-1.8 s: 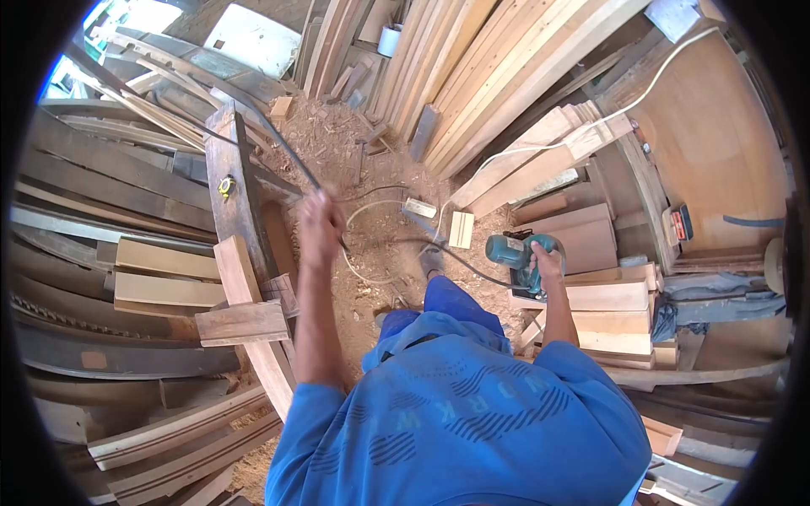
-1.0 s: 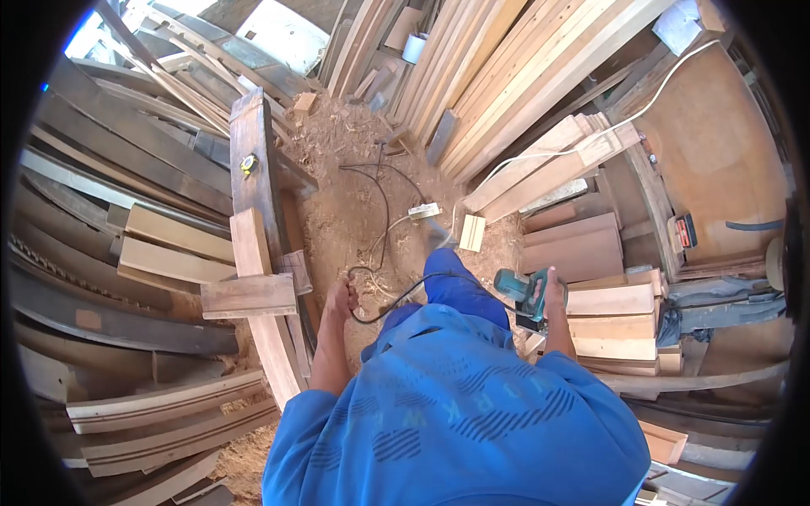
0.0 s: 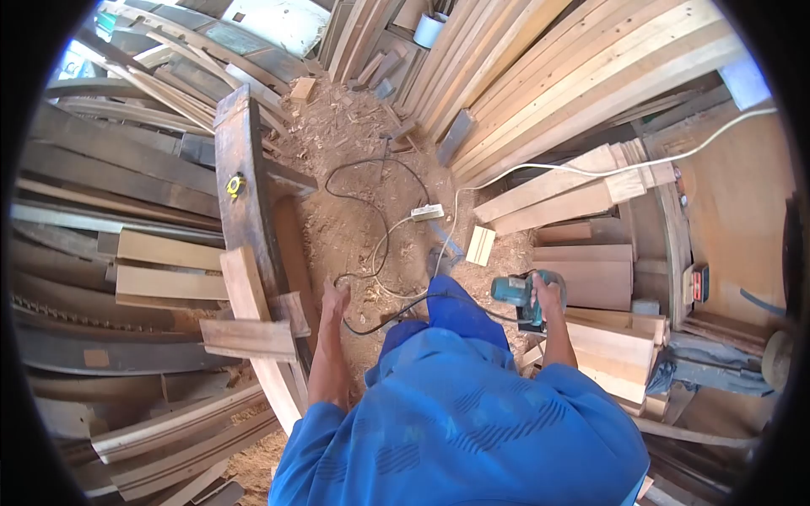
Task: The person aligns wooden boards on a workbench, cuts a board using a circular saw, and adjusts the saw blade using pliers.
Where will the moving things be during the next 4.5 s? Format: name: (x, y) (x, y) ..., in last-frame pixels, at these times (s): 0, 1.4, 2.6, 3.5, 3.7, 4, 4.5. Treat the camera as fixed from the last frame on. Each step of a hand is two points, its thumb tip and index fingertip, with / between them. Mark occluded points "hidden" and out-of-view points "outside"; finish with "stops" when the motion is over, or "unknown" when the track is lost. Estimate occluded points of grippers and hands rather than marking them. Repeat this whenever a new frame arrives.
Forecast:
teal circular saw: (528, 296) (470, 223) (472, 220) (457, 233) (447, 224) (439, 225) (442, 232)
black power cord: (358, 331) (372, 218) stops
white power strip: (428, 213) (435, 234) (428, 188) stops
metal try square: (443, 237) (443, 237) (443, 228) (400, 271) (399, 266) (400, 265) (346, 213)
left hand: (344, 282)/(330, 279) (424, 235)/(421, 223) (435, 228)/(439, 217) (418, 265)/(415, 262) (417, 257)/(412, 253) (414, 263)/(414, 264) (360, 237)/(363, 242)
right hand: (534, 273)/(534, 286) (476, 220)/(478, 223) (477, 218)/(478, 223) (467, 229)/(467, 233) (459, 222)/(457, 224) (449, 220)/(449, 223) (451, 229)/(451, 230)

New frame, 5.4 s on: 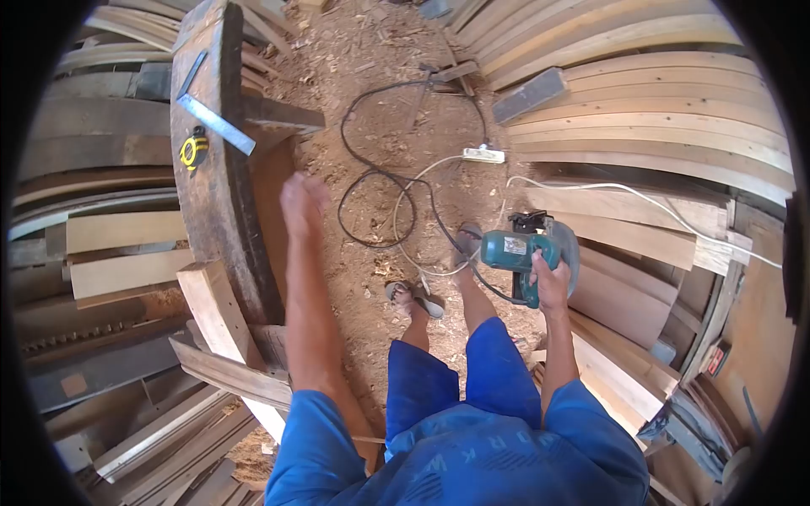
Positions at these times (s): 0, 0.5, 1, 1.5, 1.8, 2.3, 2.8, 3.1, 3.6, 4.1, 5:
teal circular saw: (529, 257) (586, 377) (557, 441) (594, 427) (612, 411) (615, 399) (629, 377) (625, 377) (637, 362) (638, 366) (629, 366)
black power cord: (386, 175) (419, 217) (449, 205) (379, 316) (375, 312) (395, 316) (437, 432) (408, 381) outside (491, 359) (516, 420)
left hand: (297, 177)/(307, 176) (406, 186)/(433, 199) unknown
right hand: (536, 255)/(537, 254) (593, 386)/(592, 378) (574, 434)/(565, 440) (623, 424)/(607, 423) (637, 407)/(622, 407) (644, 392)/(627, 393) (658, 366)/(641, 369) (656, 360)/(637, 365) (667, 348)/(651, 354) (667, 353)/(651, 358) (657, 351)/(642, 360)

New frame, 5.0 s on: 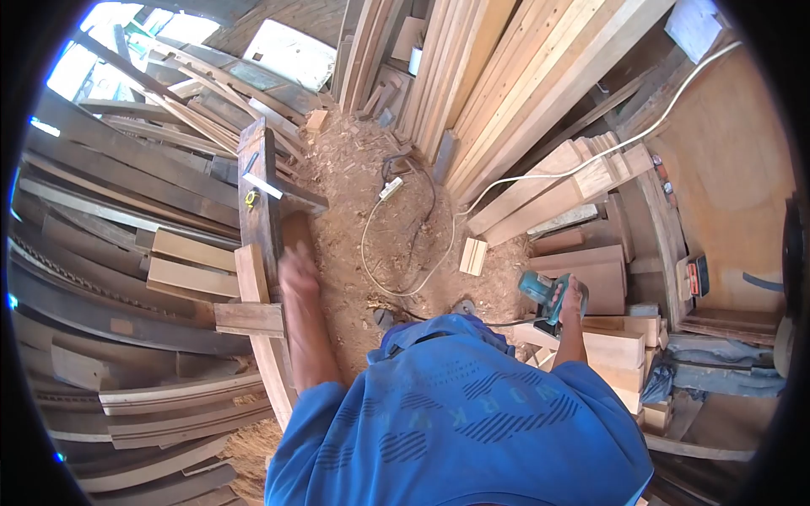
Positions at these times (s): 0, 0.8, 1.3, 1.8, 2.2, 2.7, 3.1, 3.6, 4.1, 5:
teal circular saw: (551, 296) (544, 298) (549, 299) (546, 302) (563, 315) (539, 360) (512, 347) (492, 365) (526, 441) (502, 455)
black power cord: (411, 314) (402, 305) (410, 303) (487, 150) (611, 329) (515, 297) (486, 294) (466, 288) (463, 309) (585, 304)
white power strip: (391, 188) (391, 188) (391, 188) (391, 188) (391, 188) (391, 188) (391, 188) (391, 188) (455, 245) (568, 357)
left hand: (292, 248)/(299, 251) (390, 339)/(390, 341) (380, 338)/(383, 340) (536, 265)/(556, 255) (573, 385)/(567, 393) (510, 326)/(511, 323) (500, 356)/(505, 356) (453, 293)/(447, 307) (419, 194)/(436, 200) (624, 219)/(629, 221)
right hand: (573, 273)/(561, 287) (571, 274)/(557, 287) (574, 277)/(561, 290) (568, 277)/(559, 290) (570, 306)/(564, 318) (553, 350)/(550, 357) (513, 341)/(514, 346) (488, 372)/(500, 361) (517, 451)/(531, 440) (506, 449)/(501, 452)

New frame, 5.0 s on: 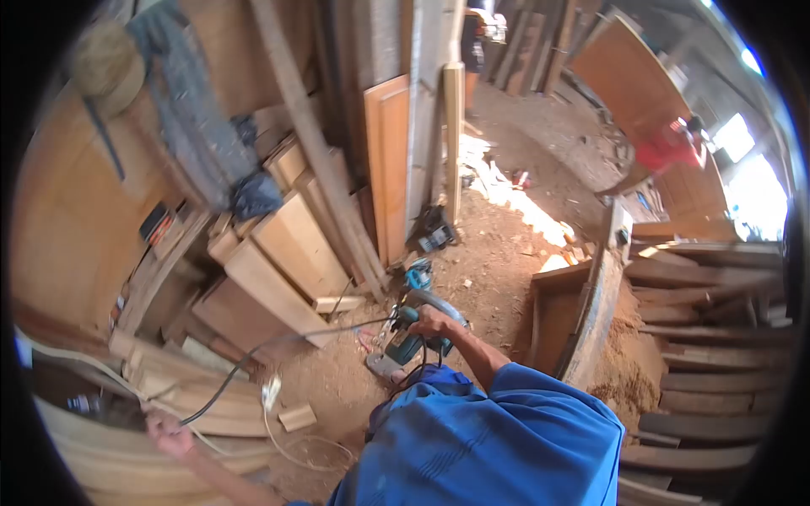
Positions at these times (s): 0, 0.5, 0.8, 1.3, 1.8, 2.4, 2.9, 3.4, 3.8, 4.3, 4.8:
teal circular saw: (421, 325) (394, 342) (379, 351) (378, 348) (369, 327) (356, 319) (351, 318) (349, 320) (334, 334) (292, 381) (259, 419)
black power cord: (234, 371) (299, 457) (350, 427) (392, 491) outside (394, 504) outside outside (397, 499) outside (409, 490)
white power strip: (271, 391) (273, 412) (273, 412) (273, 412) (273, 412) (273, 412) (273, 412) (283, 451) (306, 458) stops
left hand: (151, 415)/(149, 405) (235, 464)/(240, 462) (353, 464)/(353, 467) (359, 500)/(361, 500) outside outside outside outside outside outside outside
right hand: (411, 330)/(420, 326) (392, 340)/(395, 337) (376, 347)/(378, 343) (362, 341)/(373, 342) (355, 296)/(363, 313) (341, 291)/(349, 305) (336, 288)/(344, 305) (328, 294)/(338, 308) (310, 311)/(324, 323) (264, 365)/(282, 371) (230, 397)/(247, 408)

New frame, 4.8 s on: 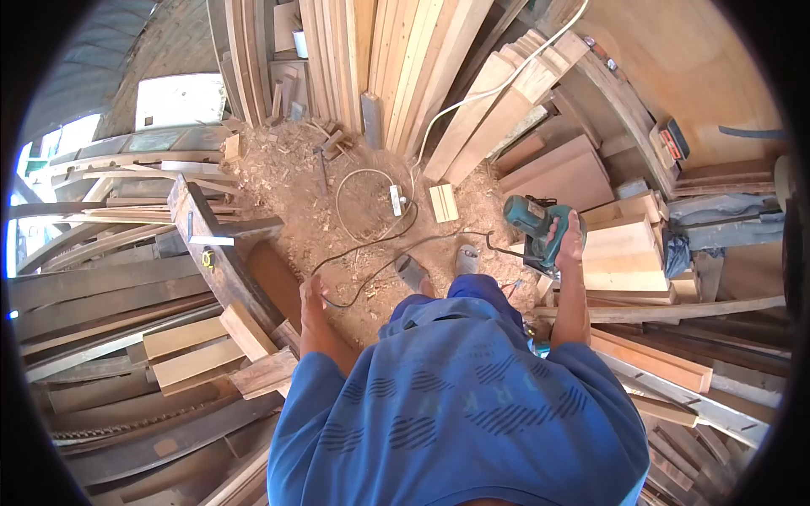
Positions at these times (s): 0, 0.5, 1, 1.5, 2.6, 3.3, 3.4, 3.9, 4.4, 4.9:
teal circular saw: (543, 228) (546, 216) (536, 208) (441, 186) (295, 256) (287, 285) (291, 290) (339, 258) (374, 223) (386, 214)
black power cord: (344, 305) (357, 313) (341, 254) stops
left hand: (318, 276)/(320, 284) (330, 289)/(336, 296) (346, 300)/(336, 301) (311, 378)/(289, 392) (310, 378)/(294, 385) (257, 503)/(207, 479) (265, 499)/(214, 475) (389, 372)/(394, 371) (367, 348)/(374, 347) (365, 342)/(372, 343)
right hand: (576, 210)/(558, 220) (570, 191)/(557, 205) (536, 195)/(540, 201) (438, 174)/(440, 175) (286, 254)/(289, 251) (287, 309)/(290, 299) (291, 313)/(294, 303) (340, 267)/(339, 256) (370, 239)/(377, 226) (379, 226)/(388, 217)

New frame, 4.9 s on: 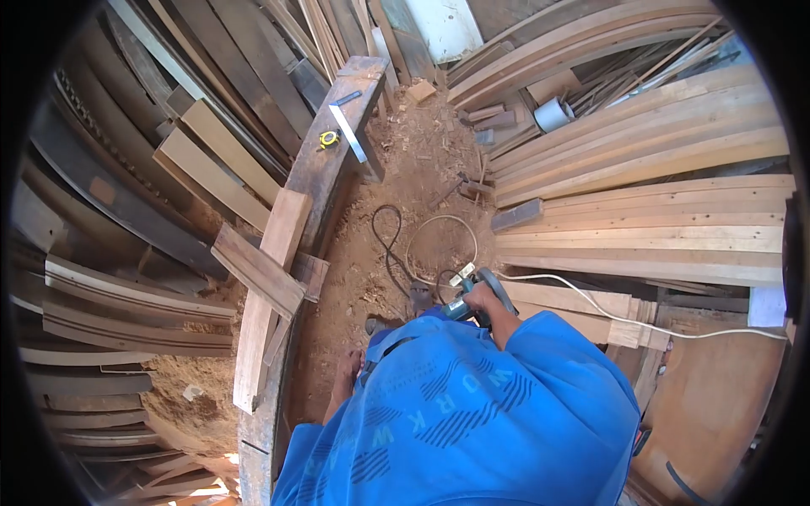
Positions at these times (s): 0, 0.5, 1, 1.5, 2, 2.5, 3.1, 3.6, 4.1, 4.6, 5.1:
teal circular saw: (478, 299) (468, 284) (458, 273) (415, 261) (359, 302) (345, 328) (362, 279) (402, 264) (438, 283) (420, 289) (420, 288)
left hand: (360, 347)/(363, 353) (358, 350)/(359, 352) (364, 355)/(368, 358) (380, 391)/(386, 386) (394, 410)/(398, 404) (476, 419)/(482, 417) (389, 415)/(377, 421) (276, 342)/(250, 335) (280, 330)/(271, 311) (282, 314)/(260, 291) (279, 316)/(252, 285)
right hand: (466, 300)/(475, 300) (455, 289)/(465, 289) (445, 284)/(451, 280) (414, 279)/(421, 276) (367, 310)/(373, 304) (358, 333)/(361, 327) (370, 293)/(375, 285) (399, 276)/(406, 269) (430, 287)/(440, 285) (415, 302)/(422, 296) (415, 306)/(421, 300)

